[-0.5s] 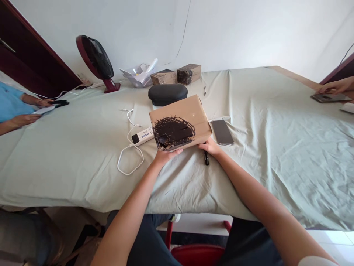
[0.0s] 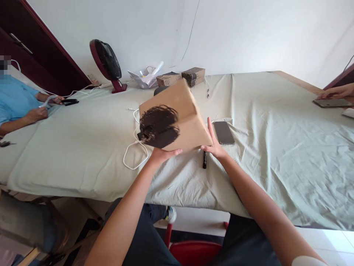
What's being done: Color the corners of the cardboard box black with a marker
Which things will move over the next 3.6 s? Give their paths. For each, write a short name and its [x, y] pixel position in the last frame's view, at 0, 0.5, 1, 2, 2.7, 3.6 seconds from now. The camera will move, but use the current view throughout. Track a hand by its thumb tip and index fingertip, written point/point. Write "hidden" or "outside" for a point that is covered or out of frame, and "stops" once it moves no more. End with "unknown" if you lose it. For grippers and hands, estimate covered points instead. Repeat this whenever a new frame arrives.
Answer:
cardboard box with black-colored corner: [174, 118] [182, 119] [185, 121] [188, 124] [189, 125] [188, 131]
black marker: [205, 159] [205, 159] [205, 158] [238, 138] [226, 160] [245, 139]
left hand: [183, 150]/[178, 139] [180, 152]/[175, 137] [178, 145]/[157, 120] [181, 148]/[161, 122] [187, 154]/[169, 126] [179, 155]/[175, 128]
right hand: [200, 147]/[199, 122] [209, 150]/[205, 116] [204, 149]/[209, 151] [218, 134]/[226, 133] [209, 146]/[214, 149] [220, 130]/[225, 134]

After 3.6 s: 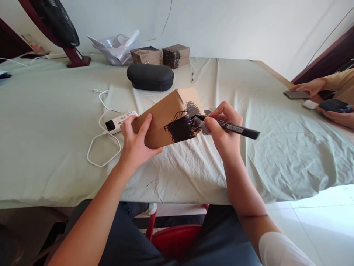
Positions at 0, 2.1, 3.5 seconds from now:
cardboard box with black-colored corner: [169, 118] [151, 108] [154, 106]
black marker: [230, 127] [200, 128] [194, 152]
black marker cap: [190, 133] [190, 133] [163, 139]
left hand: [158, 146]/[151, 115] [156, 140]/[130, 110] [154, 133]/[159, 139]
right hand: [205, 117]/[209, 122] [192, 125]/[193, 121] [175, 148]/[172, 148]

